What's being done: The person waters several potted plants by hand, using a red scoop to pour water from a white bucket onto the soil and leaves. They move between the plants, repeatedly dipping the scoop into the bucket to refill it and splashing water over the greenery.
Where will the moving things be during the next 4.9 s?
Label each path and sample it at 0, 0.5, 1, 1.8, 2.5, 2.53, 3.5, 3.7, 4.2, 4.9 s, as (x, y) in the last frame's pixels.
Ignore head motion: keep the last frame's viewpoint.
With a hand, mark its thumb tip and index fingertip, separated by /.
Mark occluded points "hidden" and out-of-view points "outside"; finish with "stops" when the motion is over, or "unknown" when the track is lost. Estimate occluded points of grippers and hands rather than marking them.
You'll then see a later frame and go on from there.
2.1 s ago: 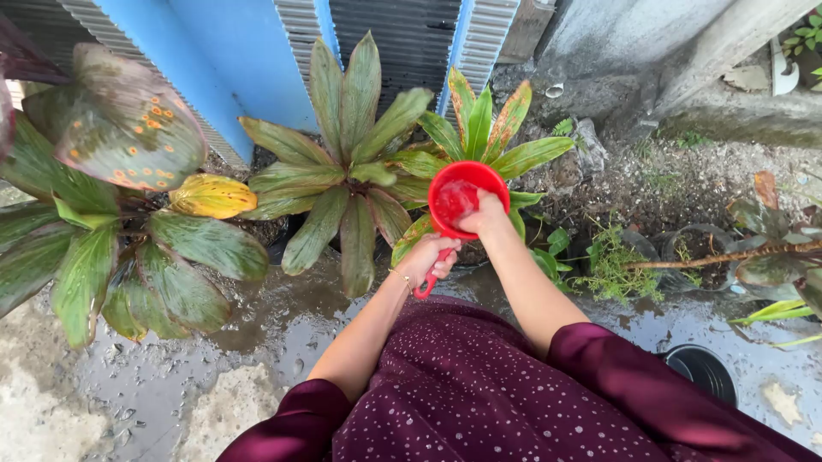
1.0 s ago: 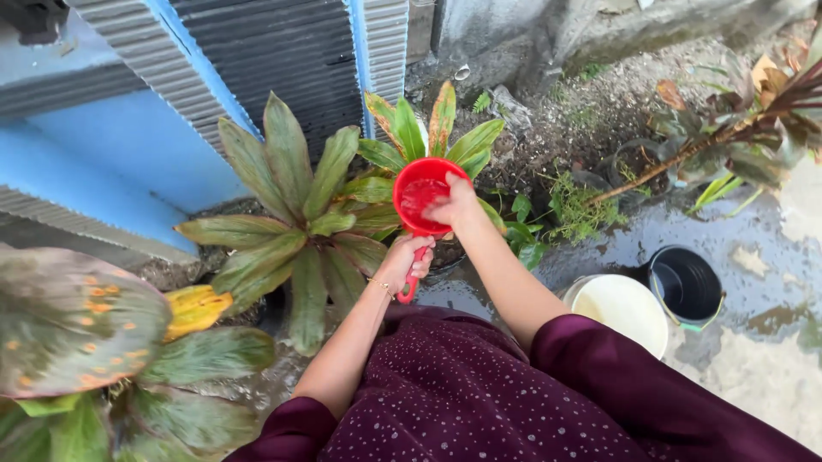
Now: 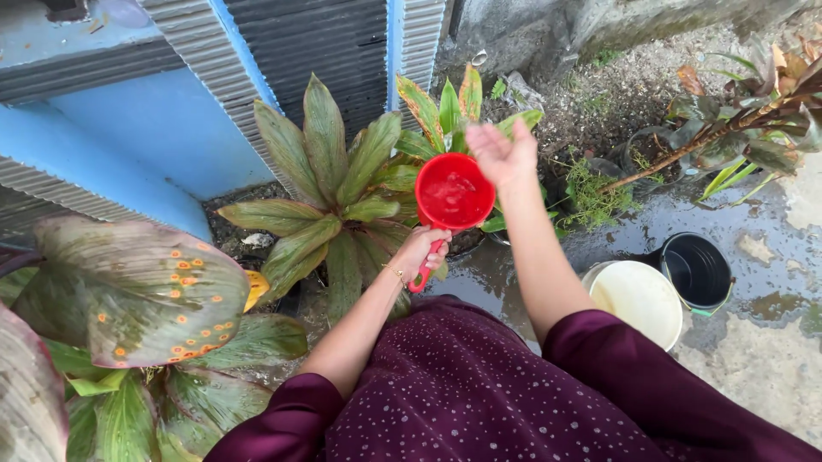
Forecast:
red plastic water scoop: (453, 195) (452, 192) (453, 202) (451, 222) (455, 215) (455, 215) (455, 219) (445, 220) (430, 225) (391, 244)
left hand: (447, 233)/(445, 239) (447, 231)/(446, 237) (448, 238)/(445, 245) (440, 260)/(436, 265) (449, 257)/(445, 260) (450, 257)/(446, 260) (457, 258)/(455, 264) (451, 254)/(446, 261) (438, 258)/(437, 264) (407, 277)/(407, 283)
right hand: (519, 118)/(482, 122) (464, 172)/(450, 183) (473, 164)/(459, 166) (467, 201)/(454, 215) (462, 194)/(453, 194) (462, 195)/(451, 195) (460, 185)/(440, 194) (458, 140)/(423, 157) (439, 158)/(408, 174) (387, 183)/(365, 201)

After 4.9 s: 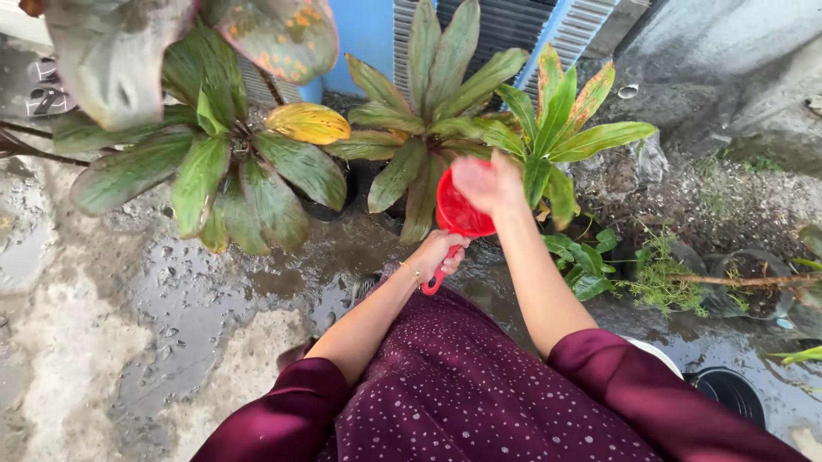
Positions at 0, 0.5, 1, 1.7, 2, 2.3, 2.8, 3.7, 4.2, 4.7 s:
red plastic water scoop: (470, 204) (480, 192) (474, 193) (475, 199) (477, 194) (482, 194) (477, 197) (480, 195) (482, 198) (497, 205)
left hand: (466, 241)/(462, 246) (470, 230)/(466, 234) (468, 229)/(462, 234) (468, 236)/(462, 241) (470, 231)/(465, 236) (473, 231)/(469, 236) (471, 233)/(467, 238) (472, 233)/(467, 237) (474, 235)/(468, 240) (484, 241)/(478, 246)
right hand: (496, 154)/(466, 159) (492, 174)/(474, 181) (509, 104)/(474, 119) (532, 126)/(497, 130) (517, 146)/(497, 151) (501, 181)/(487, 180) (516, 131)/(489, 135) (503, 166)/(482, 172) (557, 102)/(510, 106) (507, 195)/(494, 190)

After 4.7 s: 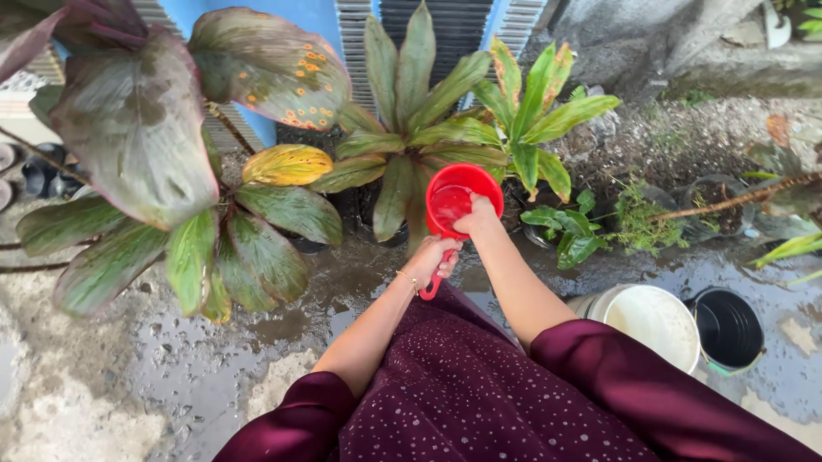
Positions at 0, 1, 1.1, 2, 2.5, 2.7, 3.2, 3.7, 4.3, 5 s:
red plastic water scoop: (462, 205) (504, 186) (503, 183) (492, 176) (489, 173) (493, 173) (481, 170) (466, 162) (452, 162) (444, 163)
left hand: (459, 243)/(455, 249) (496, 224)/(491, 227) (493, 221)/(494, 222) (488, 214)/(484, 219) (485, 212)/(485, 215) (486, 212)/(482, 218) (477, 209)/(472, 216) (467, 202)/(465, 206) (454, 202)/(451, 207) (449, 200)/(446, 204)
right hand: (470, 190)/(456, 188) (532, 162)/(509, 155) (567, 130)/(550, 129) (533, 126)/(504, 126) (518, 125)/(501, 133) (490, 162)/(483, 161) (572, 64)/(548, 65) (477, 145)/(461, 150) (460, 141)/(452, 145) (459, 77)/(435, 88)

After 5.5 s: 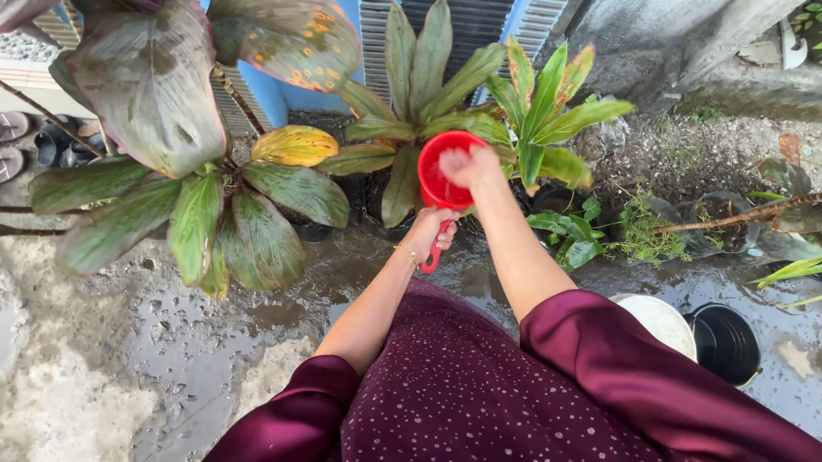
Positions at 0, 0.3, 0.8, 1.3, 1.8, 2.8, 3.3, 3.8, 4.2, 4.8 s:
red plastic water scoop: (455, 175) (455, 175) (475, 178) (502, 176) (501, 180) (486, 172) (469, 164) (450, 168) (443, 167) (431, 168)
left hand: (455, 214)/(454, 217) (455, 215)/(453, 218) (469, 218)/(468, 221) (491, 216)/(488, 218) (493, 219)/(487, 221) (481, 209)/(476, 215) (466, 205)/(458, 210) (450, 206)/(449, 210) (444, 206)/(440, 212) (435, 207)/(433, 212)
right hand: (473, 141)/(461, 144) (498, 61)/(467, 66) (491, 165)/(478, 165) (589, 96)/(556, 102) (533, 147)/(510, 142) (509, 90)/(487, 97) (475, 153)/(465, 151) (471, 38)/(460, 52) (442, 145)/(437, 152) (412, 55)/(395, 70)

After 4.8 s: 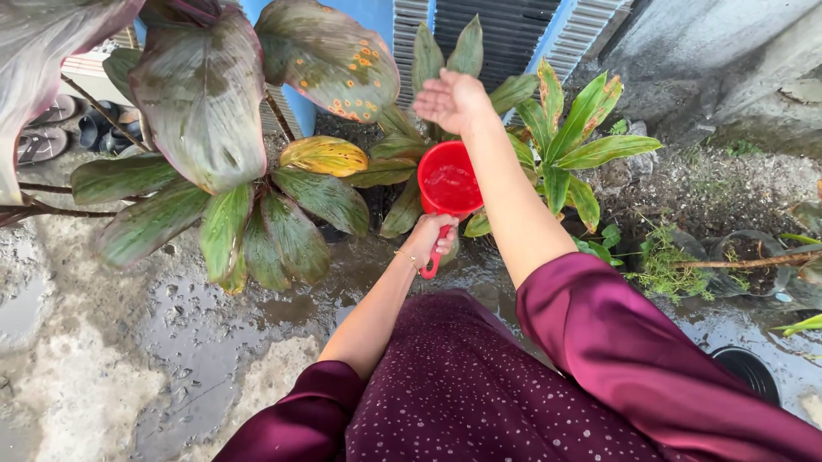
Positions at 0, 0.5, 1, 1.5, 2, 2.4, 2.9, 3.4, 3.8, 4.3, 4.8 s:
red plastic water scoop: (453, 182) (464, 184) (482, 186) (508, 189) (505, 197) (520, 202) (490, 201) (450, 206) (440, 210) (484, 196) (503, 193)
left hand: (454, 221)/(452, 225) (460, 224)/(455, 229) (475, 224)/(472, 229) (498, 226)/(490, 232) (491, 234)/(484, 239) (507, 241)/(496, 242) (482, 239)/(479, 241) (451, 246)/(445, 252) (443, 250)/(440, 252) (479, 238)/(468, 245) (495, 231)/(489, 233)
right hand: (444, 70)/(424, 83) (463, 172)/(453, 176) (513, 83)/(495, 87) (511, 163)/(498, 170) (612, 113)/(592, 116) (496, 195)/(499, 201) (558, 102)/(549, 103) (429, 200)/(438, 202) (440, 115)/(431, 117) (463, 182)/(465, 193) (593, 83)/(572, 89)

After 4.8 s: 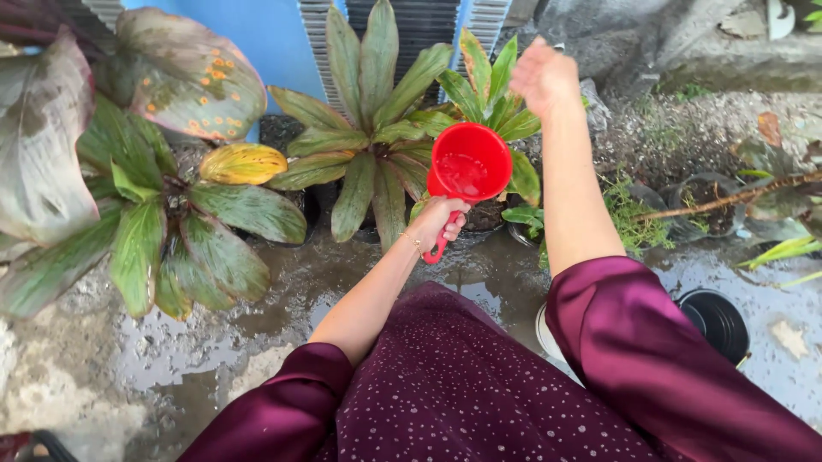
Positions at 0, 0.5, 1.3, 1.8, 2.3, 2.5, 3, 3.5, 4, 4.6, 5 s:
red plastic water scoop: (469, 167) (472, 159) (464, 119) (396, 64) (347, 3) (337, 2) (349, 7) (422, 0) outside outside (327, 45)
left hand: (466, 206)/(461, 209) (464, 201)/(455, 201) (460, 154)/(458, 165) (408, 111)/(405, 121) (371, 51)/(361, 55) (363, 48)/(354, 55) (370, 53)/(362, 58) (436, 46)/(426, 58) (509, 33)/(499, 40) (459, 36)/(451, 55) (353, 84)/(348, 100)
right hand: (540, 42)/(522, 52) (455, 159)/(469, 166) (517, 73)/(523, 75) (457, 90)/(443, 84) (396, 54)/(389, 56) (384, 48)/(377, 49) (387, 53)/(379, 56) (442, 52)/(439, 52) (516, 45)/(510, 44) (489, 29)/(477, 30) (393, 62)/(381, 68)

